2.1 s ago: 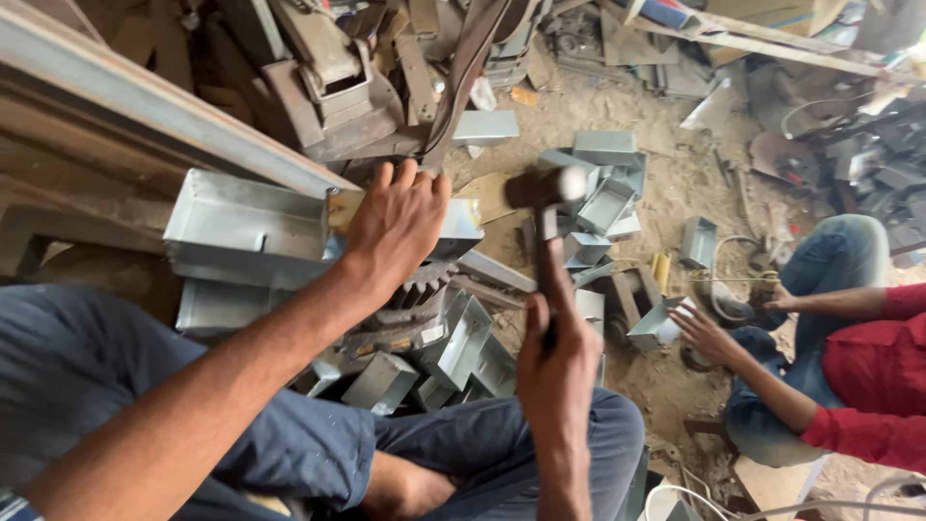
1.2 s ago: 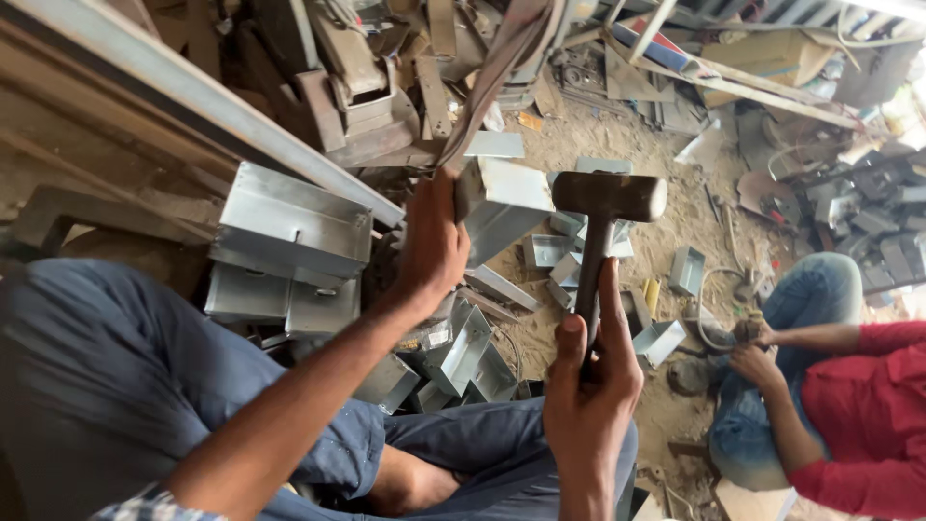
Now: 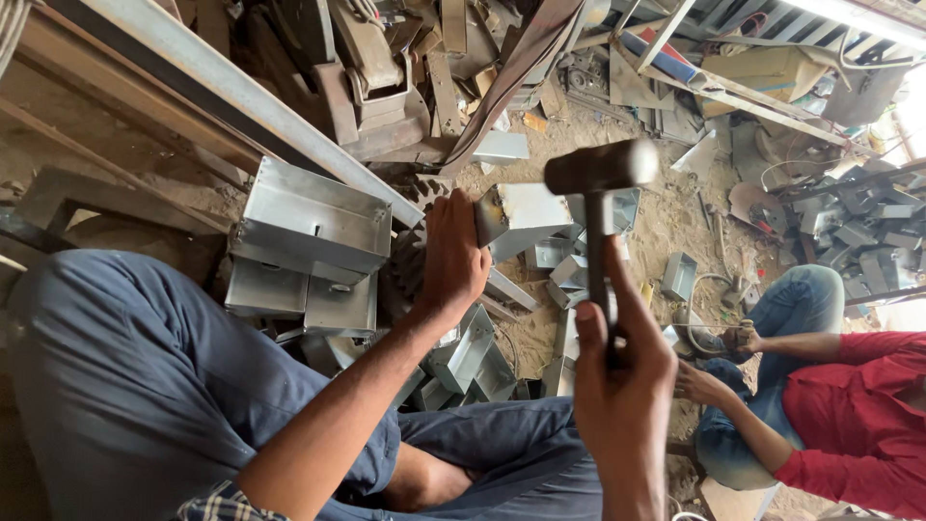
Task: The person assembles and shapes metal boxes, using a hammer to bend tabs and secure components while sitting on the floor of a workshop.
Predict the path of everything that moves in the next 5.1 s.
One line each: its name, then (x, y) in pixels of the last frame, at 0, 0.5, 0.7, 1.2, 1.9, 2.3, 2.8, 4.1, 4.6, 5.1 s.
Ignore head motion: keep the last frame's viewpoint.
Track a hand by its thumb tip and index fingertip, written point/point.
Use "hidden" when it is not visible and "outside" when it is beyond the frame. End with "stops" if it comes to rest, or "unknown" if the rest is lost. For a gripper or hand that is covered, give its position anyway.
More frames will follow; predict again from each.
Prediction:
hammer: (599, 224) (602, 229) (571, 235) (544, 235) (604, 260) (553, 237) (645, 299) (556, 361) stops
open sheet-metal box: (521, 217) (521, 217) (515, 220) (504, 219) (514, 218) (514, 224) (511, 220) (510, 204) (505, 220) (498, 225)
left hand: (475, 232)/(471, 198) (478, 233)/(478, 210) (475, 232)/(474, 204) (476, 232)/(476, 203) (475, 242)/(460, 200) (481, 237)/(476, 205) (469, 214)/(474, 203) (527, 256)/(475, 165) (521, 265)/(481, 160) (527, 236)/(487, 178)
right hand: (581, 309)/(610, 249) (580, 311)/(607, 254) (573, 308)/(595, 250) (549, 304)/(565, 243) (587, 336)/(624, 288) (572, 312)/(598, 251) (624, 352)/(666, 308) (550, 389)/(566, 359) stops

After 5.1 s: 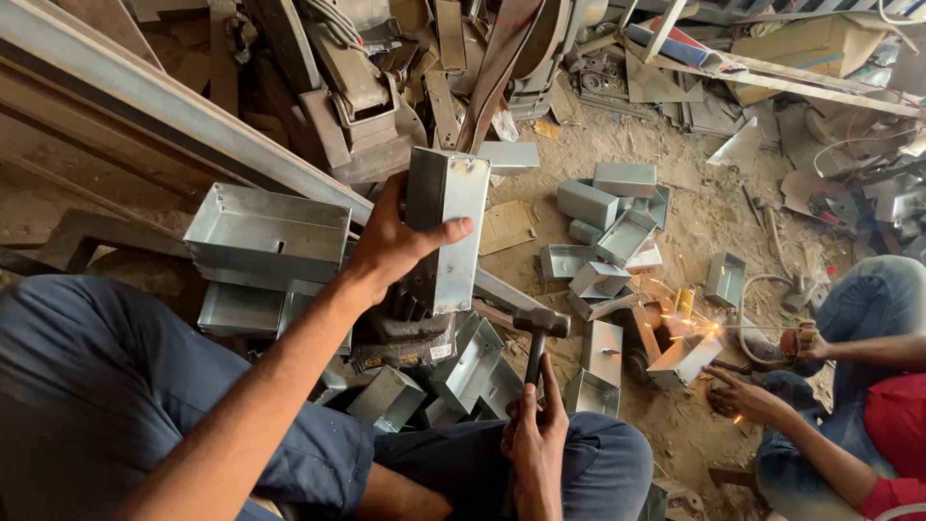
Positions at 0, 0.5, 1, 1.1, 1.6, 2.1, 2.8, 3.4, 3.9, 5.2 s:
hammer: (535, 359) (532, 360) (534, 353) (550, 345) (563, 213) (469, 198) (470, 166) (487, 220) (512, 232) (516, 253)
open sheet-metal box: (446, 224) (462, 187) (446, 198) (447, 199) (444, 202) (438, 201) (441, 200) (437, 204) (443, 203) (461, 194)
left hand: (465, 231)/(438, 181) (483, 239)/(412, 145) (478, 243)/(412, 166) (475, 242)/(411, 170) (468, 241)/(403, 168) (466, 239)/(400, 167) (462, 241)/(395, 166) (462, 242)/(393, 170) (466, 245)/(395, 172) (473, 252)/(429, 154)
right hand: (526, 386)/(547, 358) (523, 386)/(543, 356) (525, 378)/(546, 351) (533, 374)/(558, 348) (550, 309)/(585, 242) (485, 269)/(499, 197) (469, 246)/(477, 178) (505, 284)/(510, 219) (507, 301)/(532, 242) (503, 316)/(542, 265)

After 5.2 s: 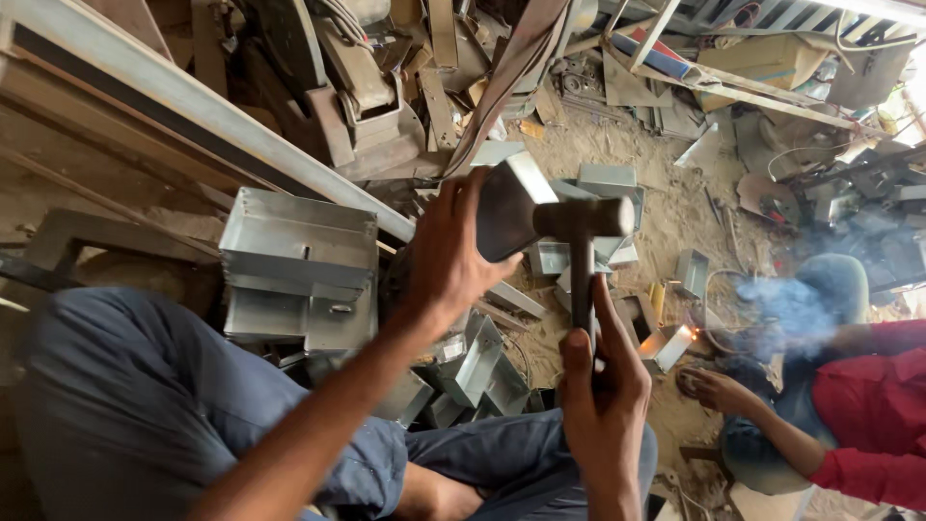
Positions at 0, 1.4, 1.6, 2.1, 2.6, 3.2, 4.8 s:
hammer: (582, 268) (560, 334) (553, 324) (520, 308) (496, 285) (496, 274) (493, 257)
open sheet-metal box: (509, 205) (461, 195) (470, 203) (493, 225) (495, 211) (488, 206) hidden
left hand: (518, 261)/(481, 166) (459, 111)/(451, 111) (463, 110)/(457, 118) (525, 159)/(512, 168) (522, 179)/(514, 129) (520, 189)/(515, 135) unknown
right hand: (574, 328)/(603, 279) (553, 356)/(568, 328) (546, 355)/(563, 321) (521, 352)/(534, 308) (504, 333)/(508, 284) (498, 325)/(505, 274) (482, 309)/(505, 266)

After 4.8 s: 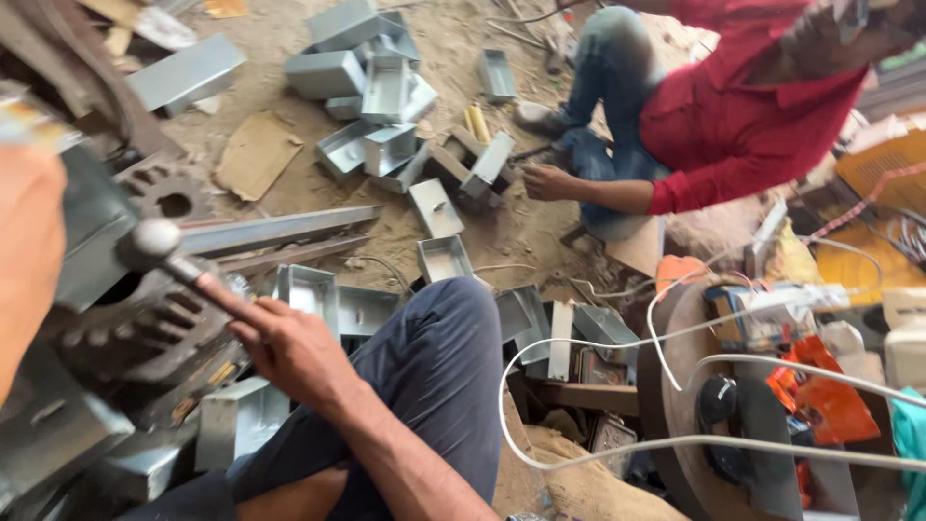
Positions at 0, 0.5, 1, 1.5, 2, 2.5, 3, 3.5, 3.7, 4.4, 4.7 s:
hammer: (188, 272) (185, 274) (191, 278) (208, 283) (210, 281) (210, 281) (208, 280) (207, 283) (214, 285) (206, 284) (198, 283)
open sheet-metal box: hidden hidden (97, 206) (74, 174) (79, 173) (84, 169) (77, 165) (79, 167) (86, 169) (79, 167) (73, 169)
right hand: (233, 329)/(207, 275) (230, 332)/(214, 281) (238, 337)/(216, 282) (247, 340)/(220, 283) (249, 336)/(222, 284) (245, 336)/(222, 282) (245, 335)/(221, 282) (248, 339)/(223, 284) (249, 339)/(224, 284) (246, 340)/(220, 283) (242, 341)/(215, 283)

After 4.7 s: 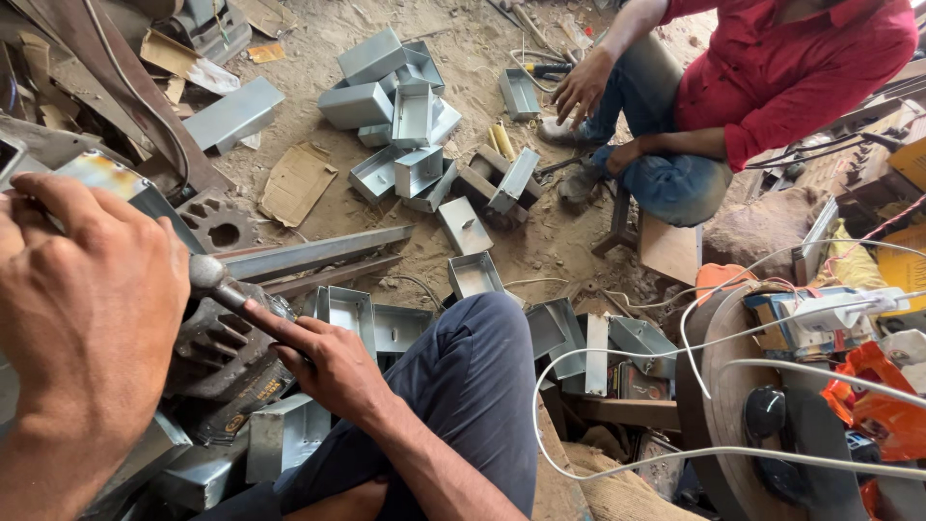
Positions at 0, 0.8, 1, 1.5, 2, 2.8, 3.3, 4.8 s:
hammer: (234, 300) (244, 301) (243, 300) (249, 303) (240, 312) (115, 268) (187, 246) (386, 314)
open sheet-metal box: (123, 200) (136, 198) (134, 197) (136, 199) (103, 251) (118, 256) (119, 257) (159, 244)
left hand: (154, 229)/(59, 203) (130, 217)/(48, 195) (124, 214)/(50, 196) (153, 217)/(90, 193) (145, 331)/outside (125, 310)/(68, 278) (119, 312)/(49, 275) (128, 275)/(90, 238)
right hand: (275, 353)/(249, 299) (283, 354)/(255, 301) (281, 351)/(256, 300) (288, 351)/(262, 300) (269, 355)/(245, 307) (191, 342)/(142, 261) (235, 325)/(221, 247) (383, 323)/(388, 297)

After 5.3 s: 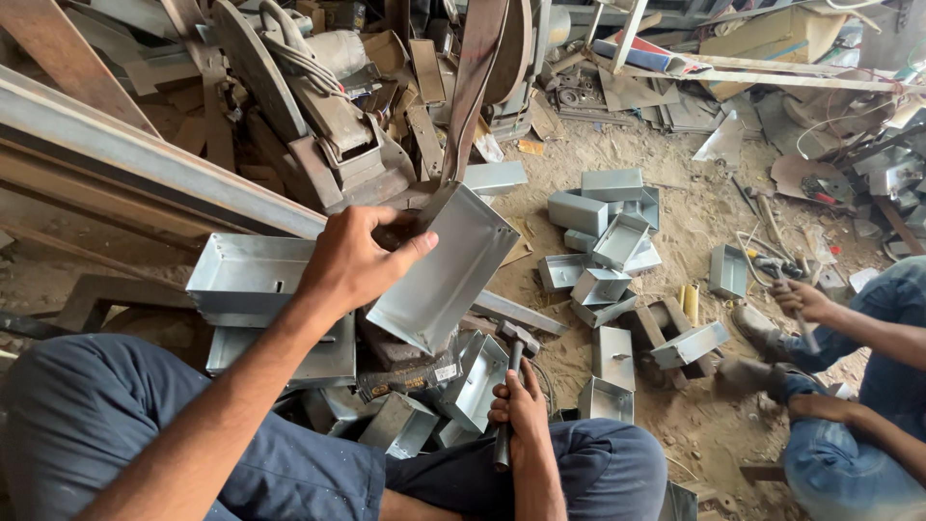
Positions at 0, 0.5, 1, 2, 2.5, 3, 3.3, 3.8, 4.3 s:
hammer: (514, 368) (516, 367) (514, 362) (519, 355) (560, 244) (510, 322) (532, 338) stops
open sheet-metal box: (443, 268) (444, 266) (437, 234) (424, 259) (430, 252) (426, 254) (411, 252) (427, 271) (419, 252)
left hand: (428, 244)/(416, 234) (408, 233)/(420, 238) (388, 232)/(405, 212) (434, 274)/(423, 230) (439, 276)/(413, 237) (433, 262)/(415, 227) (402, 201)/(400, 207) (434, 242)/(418, 232) (407, 264)/(391, 257)
right hand: (510, 373)/(521, 356) (513, 371)/(525, 354) (510, 369)/(521, 351) (514, 364)/(527, 345) (539, 307)/(577, 263) (496, 353)/(522, 316) (518, 362)/(541, 334) stops

